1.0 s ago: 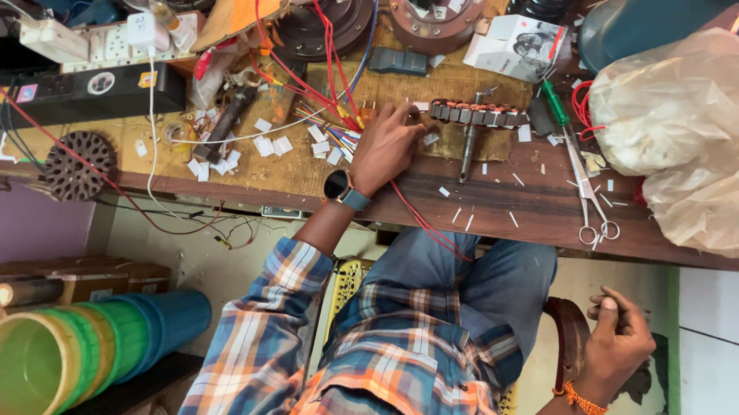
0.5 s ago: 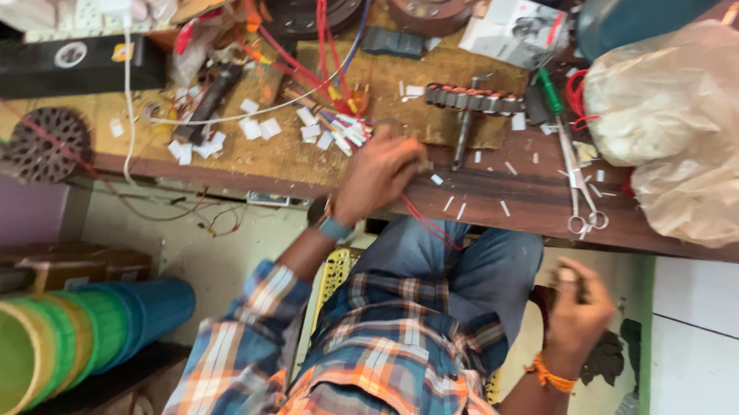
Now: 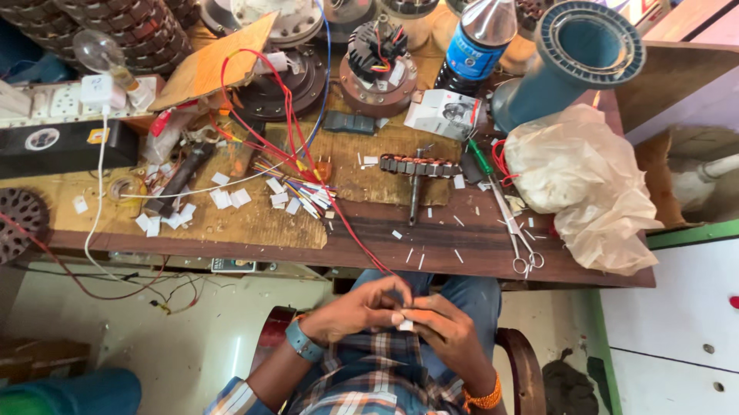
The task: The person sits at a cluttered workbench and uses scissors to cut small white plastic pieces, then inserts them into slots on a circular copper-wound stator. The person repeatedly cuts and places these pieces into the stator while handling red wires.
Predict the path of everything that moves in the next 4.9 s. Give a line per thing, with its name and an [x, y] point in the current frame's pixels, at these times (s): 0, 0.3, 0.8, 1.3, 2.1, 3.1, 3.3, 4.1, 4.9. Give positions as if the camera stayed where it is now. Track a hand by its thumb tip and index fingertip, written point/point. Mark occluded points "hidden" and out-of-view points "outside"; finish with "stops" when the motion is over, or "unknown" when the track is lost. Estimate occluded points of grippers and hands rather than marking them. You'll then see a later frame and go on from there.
steel scissors: [510, 224] [510, 224] [510, 224] [510, 224] [507, 227] [457, 310] [437, 308] [423, 299] [479, 290]
small white plastic piece: [405, 325] [414, 324] [396, 303] [411, 313] [420, 298] [436, 275] [434, 273] [416, 268] [418, 306]
left hand: [404, 319]/[408, 305] [414, 334]/[414, 319] [396, 307]/[392, 302] [408, 312]/[411, 309] [415, 297]/[422, 287] [431, 270]/[438, 267] [430, 267]/[434, 267] [419, 258]/[416, 263] [416, 311]/[424, 293]
right hand: [411, 324]/[409, 312] [417, 321]/[423, 317] [551, 319]/[532, 262] [532, 274]/[531, 269] [514, 270]/[530, 253] [430, 369]/[418, 327] [418, 377]/[401, 333] [411, 371]/[405, 346] [426, 312]/[432, 291]

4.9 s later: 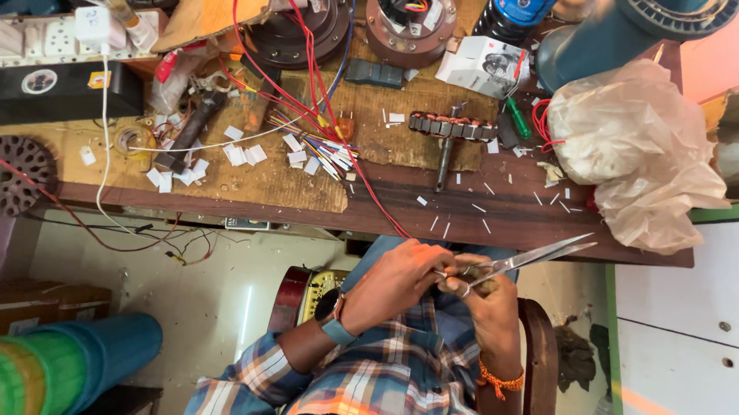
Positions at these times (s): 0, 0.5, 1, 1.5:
steel scissors: [512, 263] [496, 259] [493, 240] [475, 255]
small white plastic piece: [442, 274] [440, 268] [428, 243] [413, 212]
left hand: [442, 280]/[452, 263] [442, 274]/[445, 269] [425, 245]/[428, 242] [409, 209]/[413, 197]
right hand: [449, 280]/[456, 259] [441, 275]/[451, 258] [429, 257]/[433, 238] [436, 282]/[436, 261]

